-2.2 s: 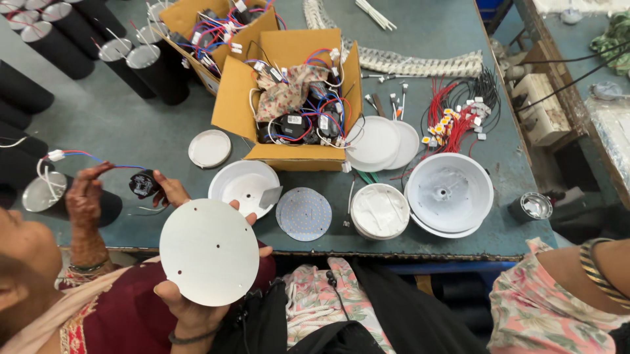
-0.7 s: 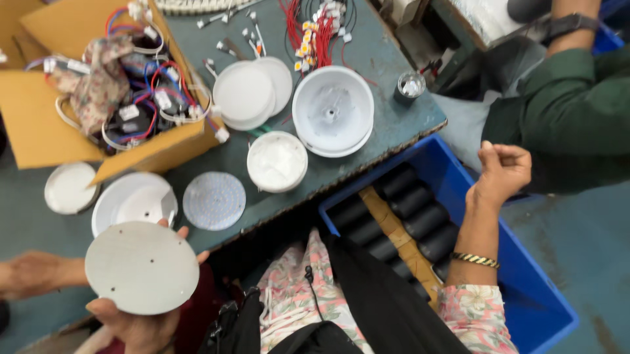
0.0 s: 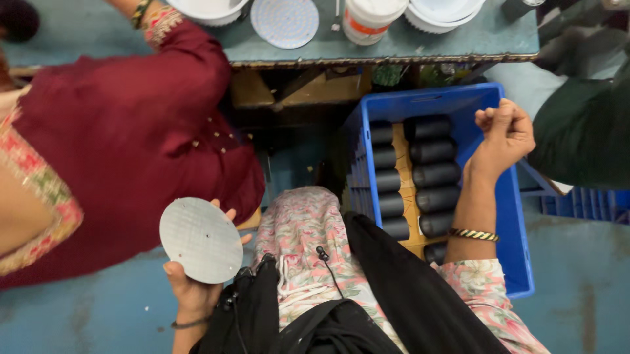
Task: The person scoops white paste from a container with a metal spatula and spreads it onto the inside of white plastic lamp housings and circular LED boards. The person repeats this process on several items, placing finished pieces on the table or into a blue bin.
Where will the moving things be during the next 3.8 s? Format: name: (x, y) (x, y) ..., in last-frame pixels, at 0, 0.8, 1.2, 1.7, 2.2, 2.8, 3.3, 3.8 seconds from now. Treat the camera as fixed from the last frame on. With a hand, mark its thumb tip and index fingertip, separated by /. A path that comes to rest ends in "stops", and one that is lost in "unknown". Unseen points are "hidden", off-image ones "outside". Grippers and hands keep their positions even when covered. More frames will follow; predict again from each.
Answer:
round LED board with metal back: (201, 240) (209, 248) (204, 262) (232, 216) (249, 193) (284, 212) (264, 273) (257, 277)
left hand: (167, 267)/(194, 202) (175, 295)/(205, 198) (163, 315)/(172, 206) (230, 247)/(195, 164) (261, 204)/(223, 151) (299, 231)/(271, 190) (262, 239)/(258, 243) (258, 241)/(259, 248)
right hand: (506, 103)/(500, 105) (533, 197)/(494, 197) (528, 180)/(484, 179) (479, 154)/(467, 156) (20, 12)/outside (340, 102)/(340, 89) (386, 104)/(390, 100) (397, 77)/(398, 71)

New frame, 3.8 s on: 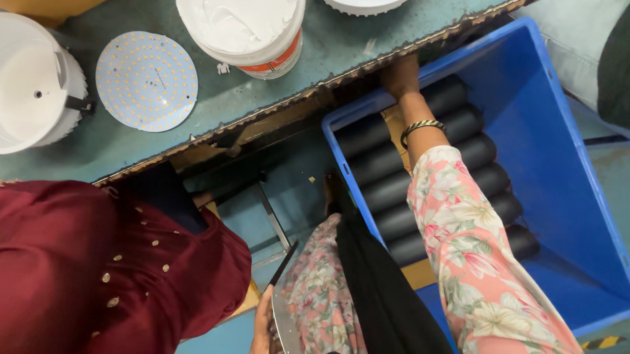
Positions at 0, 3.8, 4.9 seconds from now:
round LED board with metal back: (285, 325) (312, 318) outside
left hand: (273, 288)/(281, 286) (320, 328)/(285, 295) outside

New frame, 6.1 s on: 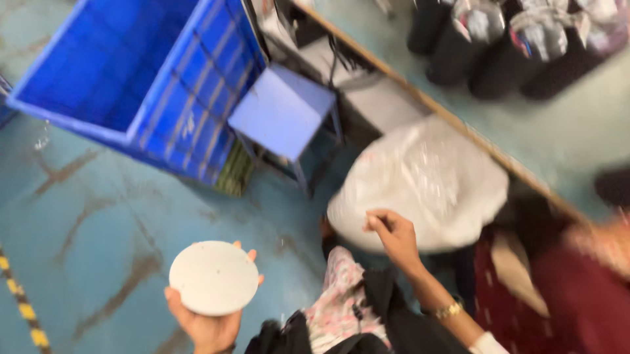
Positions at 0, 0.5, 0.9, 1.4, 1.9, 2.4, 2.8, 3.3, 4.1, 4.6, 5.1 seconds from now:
round LED board with metal back: (214, 278) (191, 118) (213, 45) (240, 14) (301, 30) (362, 72) (343, 56) (259, 111) (342, 58) (424, 340) outside
translucent utility knife: hidden (374, 7) (358, 63) (282, 61) (322, 84) (356, 121) (429, 182) (359, 141) (390, 14) stops
left hand: (168, 290)/(203, 246) (138, 87)/(193, 85) (165, 33)/(222, 33) (193, 7)/outside (243, 6)/(336, 5) (307, 50)/(401, 48) (273, 13)/(391, 20) (268, 110)/(286, 102) (329, 80)/(346, 47) (359, 271)/(401, 266) outside
right hand: (373, 215)/(368, 212) (376, 18)/outside (362, 63)/(367, 52) (275, 78)/(287, 62) (311, 116)/(332, 90) (351, 157)/(374, 124) (394, 201)/(443, 175) (355, 137)/(362, 131) (372, 59)/(361, 63) outside outside

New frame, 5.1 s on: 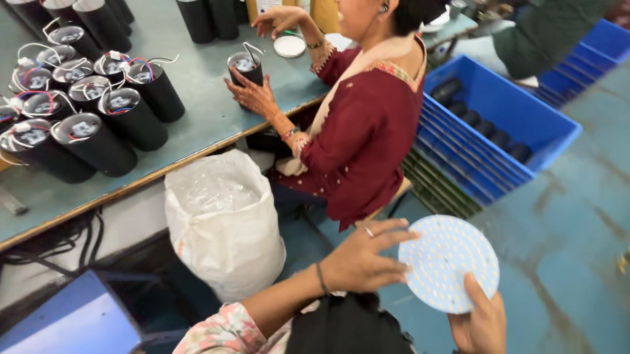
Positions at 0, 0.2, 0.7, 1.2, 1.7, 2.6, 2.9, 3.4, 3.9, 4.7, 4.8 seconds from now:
round LED board with metal back: (448, 264) (497, 241) (554, 138) (528, 79) (491, 54) (438, 26) (419, 15) (399, 17) (402, 19) (396, 25) (389, 36)
left hand: (403, 283)/(408, 268) (452, 252)/(464, 232) (511, 147)/(512, 132) (522, 97)/(514, 79) (484, 62)/(478, 48) (431, 39)/(422, 33) (416, 32)/(405, 26) (391, 27)/(388, 26) (390, 33)/(390, 36) (388, 69)/(371, 70) (381, 60)/(367, 60)
right hand: (470, 275)/(466, 253) (512, 252)/(510, 234) (574, 145)/(568, 137) (542, 81)/(536, 76) (505, 56)/(501, 51) (449, 30)/(443, 26) (430, 19)/(423, 15) (409, 24)/(403, 16) (412, 23)/(406, 14) (405, 30)/(400, 24) (399, 42)/(392, 36)

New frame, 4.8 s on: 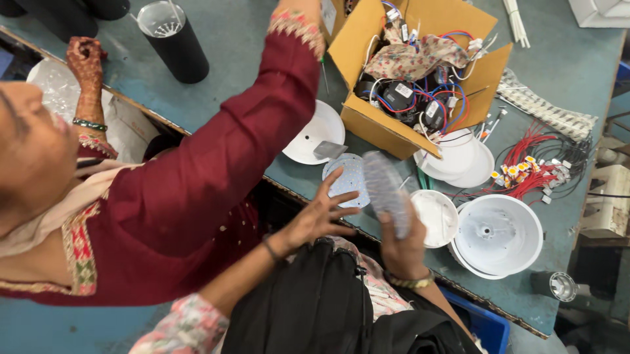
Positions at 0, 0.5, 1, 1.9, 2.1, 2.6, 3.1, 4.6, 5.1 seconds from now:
round LED board with metal back: (386, 193) (284, 205) (286, 209) (347, 199) (335, 209) (341, 198) (379, 207) (388, 188) (389, 182)
flat metal spatula: (330, 149) (328, 150) (333, 143) (455, 221) (440, 213) (445, 213) (466, 221) (426, 204) (392, 214)
left hand: (321, 201)/(340, 178) (259, 186)/(284, 174) (267, 190)/(287, 178) (323, 176)/(352, 181) (324, 189)/(325, 176) (336, 187)/(333, 161) (367, 194)/(385, 168) (366, 191)/(396, 145) (375, 201)/(394, 137)
right hand: (382, 214)/(390, 197) (348, 173)/(336, 151) (346, 144)/(338, 139) (458, 229)/(461, 225) (446, 220)/(445, 217) (453, 219)/(451, 217) (473, 228)/(472, 222) (410, 218)/(409, 207) (396, 232)/(394, 212)

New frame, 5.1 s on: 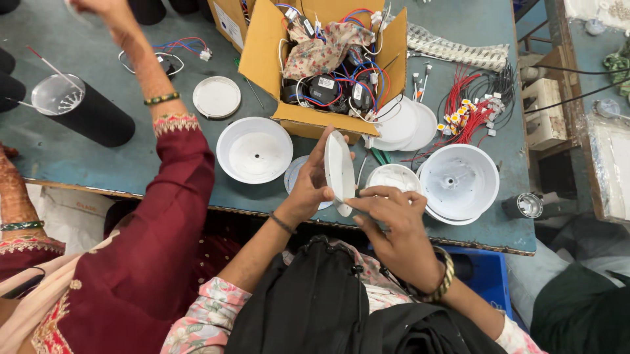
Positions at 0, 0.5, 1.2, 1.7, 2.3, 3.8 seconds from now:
round LED board with metal back: (340, 172) (346, 182) (336, 184) (327, 169) (335, 173) (256, 148)
flat metal spatula: (346, 204) (359, 169) (371, 169) (358, 188) (357, 168) (441, 201)
left hand: (330, 196)/(331, 128) (335, 200)/(341, 137) (299, 181)/(337, 136) (298, 183)/(318, 119) (302, 182)/(332, 122) (285, 156)/(257, 127)
right hand: (360, 217)/(351, 200) (362, 183)/(353, 166) (371, 177)/(359, 161) (362, 203)/(350, 180) (361, 177)/(347, 158) (439, 201)/(440, 189)

